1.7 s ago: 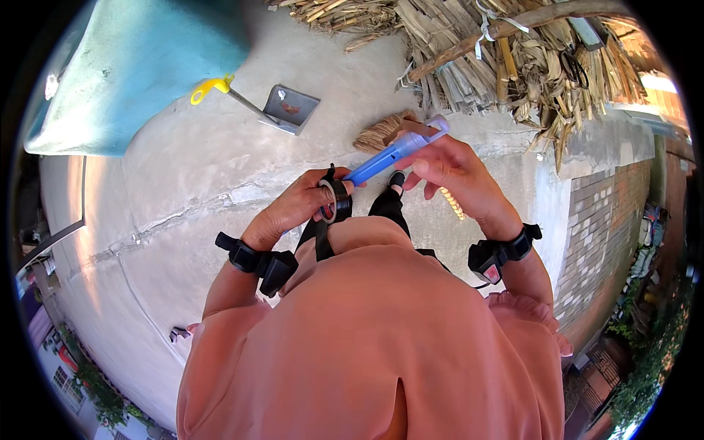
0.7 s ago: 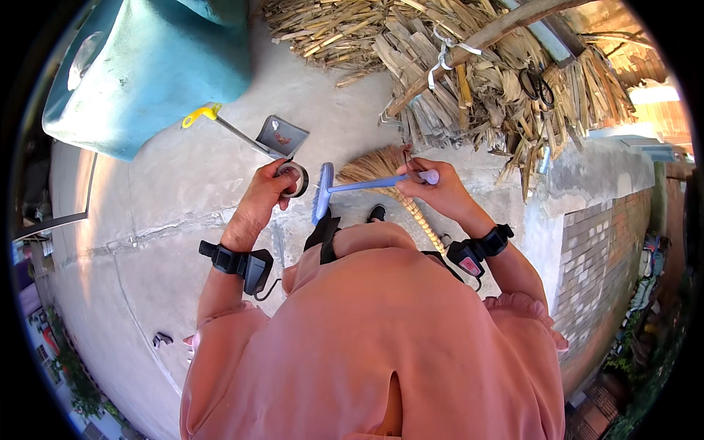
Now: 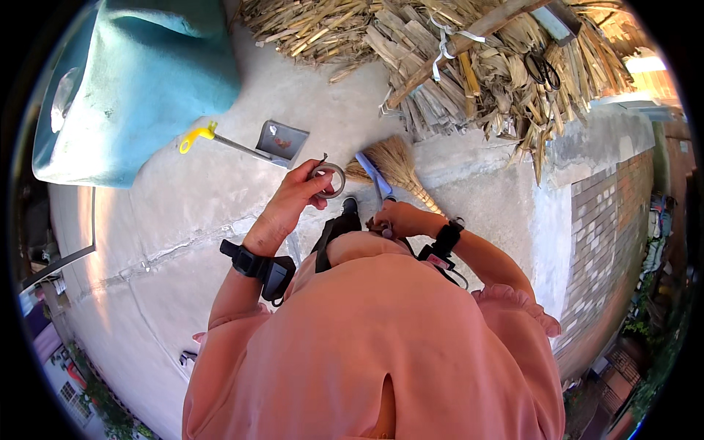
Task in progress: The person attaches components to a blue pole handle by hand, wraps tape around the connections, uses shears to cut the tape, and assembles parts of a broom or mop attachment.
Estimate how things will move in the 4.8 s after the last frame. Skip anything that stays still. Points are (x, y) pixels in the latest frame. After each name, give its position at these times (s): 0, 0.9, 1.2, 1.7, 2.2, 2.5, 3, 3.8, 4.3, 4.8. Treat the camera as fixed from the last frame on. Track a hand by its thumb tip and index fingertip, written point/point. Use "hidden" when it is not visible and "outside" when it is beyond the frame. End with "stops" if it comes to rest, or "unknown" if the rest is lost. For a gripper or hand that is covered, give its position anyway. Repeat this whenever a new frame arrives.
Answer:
roll of black tape: (327, 180) (347, 181) (359, 188) (375, 182) (334, 179) (347, 161) (354, 149) (366, 181) (364, 191) (377, 172)
black-handled shears: (541, 69) (541, 69) (541, 69) (541, 69) (541, 69) (533, 65) (562, 75) (438, 184) (432, 178) (481, 138)
left hand: (332, 175)/(337, 173) (357, 176)/(362, 175) (365, 176)/(370, 176) (376, 170)/(388, 164) (351, 167)/(363, 160) (353, 163)/(367, 140) (361, 153)/(371, 123) (370, 161)/(390, 178) (368, 192)/(391, 186) (372, 170)/(387, 182)
right hand: (387, 237)/(373, 227) (452, 121)/(447, 106) (375, 168)/(368, 161) (406, 132)/(408, 133) (544, 83)/(552, 76) (539, 82)/(545, 73) (556, 94)/(557, 91) (439, 204)/(415, 194) (434, 202)/(412, 187) (486, 148)/(468, 144)

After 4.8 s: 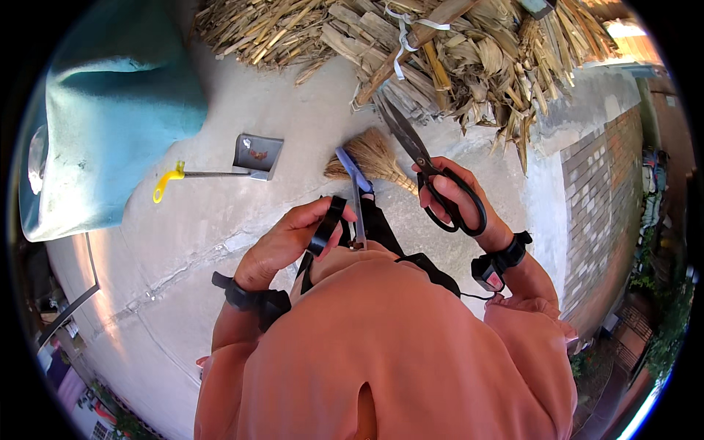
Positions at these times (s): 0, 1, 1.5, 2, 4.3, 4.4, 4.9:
blue long-handled plastic broom: (359, 211) (359, 211) (337, 223) (338, 284) outside outside (380, 400)
roll of black tape: (328, 225) (301, 226) (277, 242) (288, 282) (348, 262) (350, 265) (367, 298)
black-handled shears: (429, 173) (493, 50) (493, 50) (493, 50) (493, 50) (493, 50) hidden
left hand: (322, 227)/(340, 233) (304, 226)/(316, 205) (279, 241)/(292, 223) (296, 281)/(318, 269) (347, 277)/(343, 260) (352, 278)/(351, 260) (360, 296)/(359, 301)
right hand: (439, 175)/(421, 169) (419, 157)/(410, 143) (348, 242)/(336, 239) (358, 183)/(345, 163) (436, 329)/(440, 312) (416, 331)/(415, 314) (404, 343)/(407, 307)

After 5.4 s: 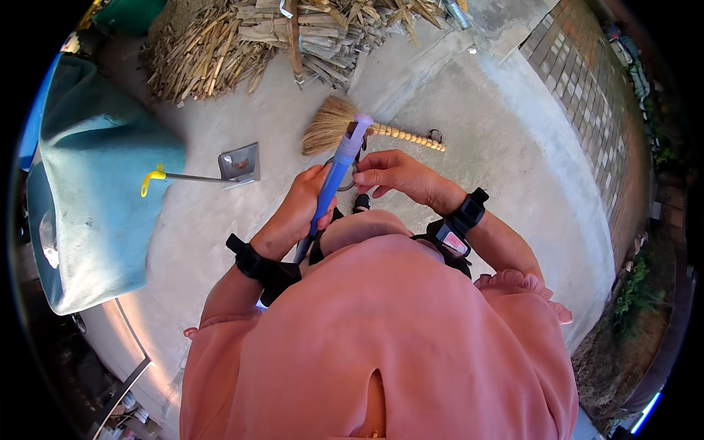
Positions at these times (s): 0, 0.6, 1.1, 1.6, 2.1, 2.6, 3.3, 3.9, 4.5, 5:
blue long-handled plastic broom: (329, 190) (363, 204) (330, 225) (310, 151) (289, 141) (296, 147) (293, 144) (286, 122) (283, 120) (290, 118)
roll of black tape: (343, 176) (411, 122) (355, 83) (397, 112) (361, 104) (358, 95) (364, 95) (348, 122) (342, 121) (346, 130)
left hand: (328, 168)/(338, 179) (376, 184)/(378, 188) (361, 184)/(363, 209) (326, 108)/(344, 116) (307, 93)/(321, 93) (318, 98)/(331, 87) (317, 98)/(337, 74) (321, 108)/(325, 71) (308, 107)/(320, 74) (312, 113)/(327, 80)
right hand: (357, 176)/(355, 179) (406, 167)/(419, 140) (353, 98)/(358, 95) (403, 128)/(405, 119) (364, 130)/(370, 113) (360, 116)/(358, 100) (367, 117)/(365, 104) (348, 153)/(357, 134) (345, 147)/(352, 139) (355, 138)/(341, 125)

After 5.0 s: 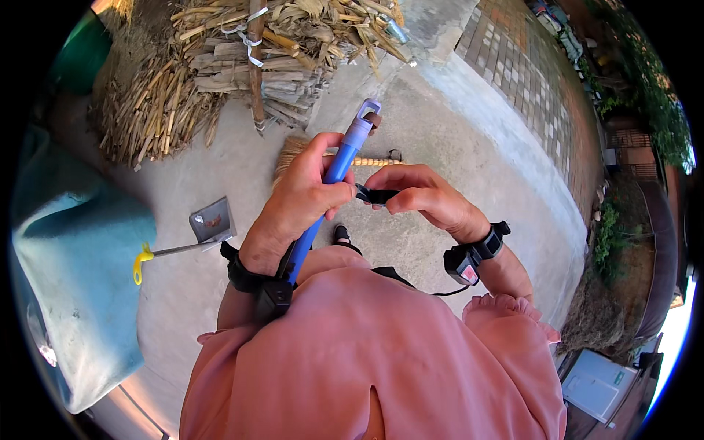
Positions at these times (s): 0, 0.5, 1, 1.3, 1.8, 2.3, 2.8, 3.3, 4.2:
blue long-handled plastic broom: (327, 192) (324, 201) (332, 211) (332, 207) (333, 204) (335, 197) (331, 191) (352, 187) (408, 217)
roll of black tape: (382, 197) (401, 183) (389, 160) (392, 154) (395, 151) (394, 146) (389, 148) (414, 153) (485, 164)
left hand: (355, 189)/(352, 148) (346, 169)/(349, 144) (356, 171)/(355, 147) (357, 172)/(360, 142) (361, 166)/(366, 138) (361, 161)/(368, 131) (357, 151)/(369, 132) (376, 151)/(383, 135) (439, 183)/(437, 160)
right hand: (395, 206)/(371, 191) (400, 179)/(378, 174) (391, 154)/(365, 143) (395, 149)/(368, 133) (400, 149)/(370, 124) (402, 146)/(373, 122) (404, 138)/(381, 125) (423, 183)/(422, 166) (494, 203)/(501, 181)

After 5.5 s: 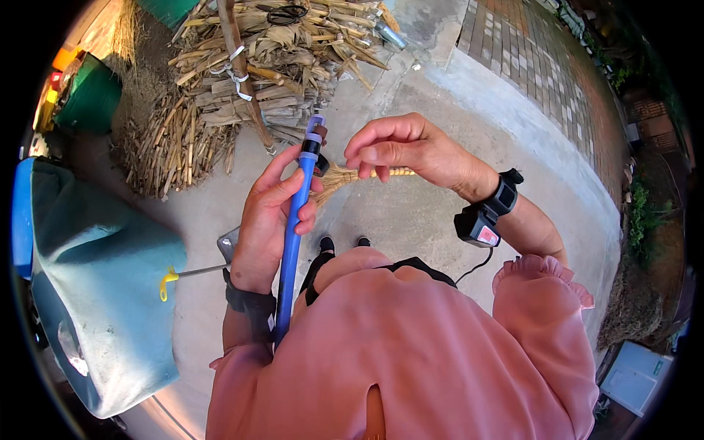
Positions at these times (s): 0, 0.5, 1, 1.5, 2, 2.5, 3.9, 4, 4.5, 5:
blue long-handled plastic broom: (295, 218) (308, 204) (321, 207) (340, 207) (360, 214) (366, 217) (345, 211) (346, 213) (328, 207) (343, 219)
roll of black tape: (320, 165) (329, 154) (371, 159) (431, 171) (329, 116) (356, 145) (328, 161) (328, 161) (396, 168) (408, 187)
left hand: (295, 175)/(299, 150) (302, 165)/(311, 139) (311, 171)/(319, 141) (341, 160)/(341, 130) (372, 163)/(367, 163) (382, 179)/(375, 161) (335, 173)/(340, 137) (336, 175)/(341, 137) (316, 169)/(329, 140) (357, 167)/(357, 141)
right hand: (354, 159)/(338, 165) (337, 173)/(320, 154) (382, 173)/(369, 175) (452, 205)/(447, 178) (334, 133)/(362, 117) (325, 157)/(360, 146) (345, 176)/(331, 173) (344, 177)/(331, 175) (410, 190)/(404, 185) (421, 219)/(415, 193)

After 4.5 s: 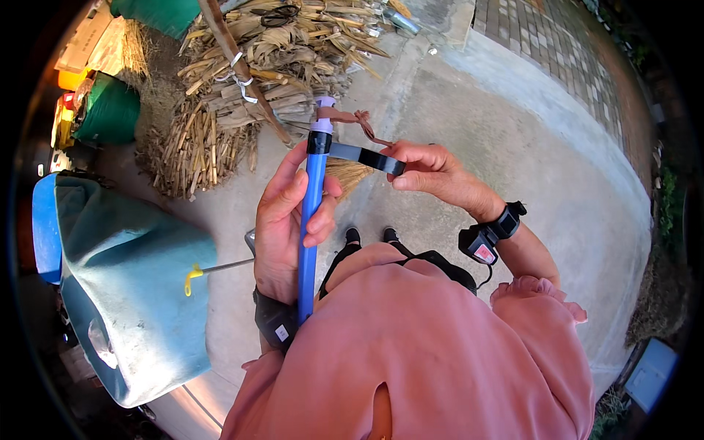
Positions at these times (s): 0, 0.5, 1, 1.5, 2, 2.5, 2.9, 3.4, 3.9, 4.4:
blue long-handled plastic broom: (311, 209) (325, 221) (341, 229) (345, 234) (315, 223) (315, 218) (316, 225) (344, 237) (339, 222) (346, 210)
roll of black tape: (384, 164) (376, 190) (312, 146) (331, 148) (340, 155) (349, 161) (378, 188) (324, 147) (317, 145) (335, 142)
left hand: (295, 172)/(312, 140) (334, 169)/(339, 140) (355, 182)/(347, 181) (368, 194)/(353, 164) (325, 183)/(319, 153) (307, 178)/(320, 146) (315, 176)/(324, 148) (367, 179)/(366, 163) (336, 161)/(352, 170) (342, 151)/(361, 173)
right hand: (399, 187)/(395, 182) (391, 224)/(385, 195) (290, 156)/(329, 138) (298, 168)/(332, 150) (380, 164)/(366, 158) (356, 180)/(351, 167) (400, 218)/(397, 198) (334, 176)/(358, 137) (314, 119)/(335, 122) (369, 153)/(342, 113)

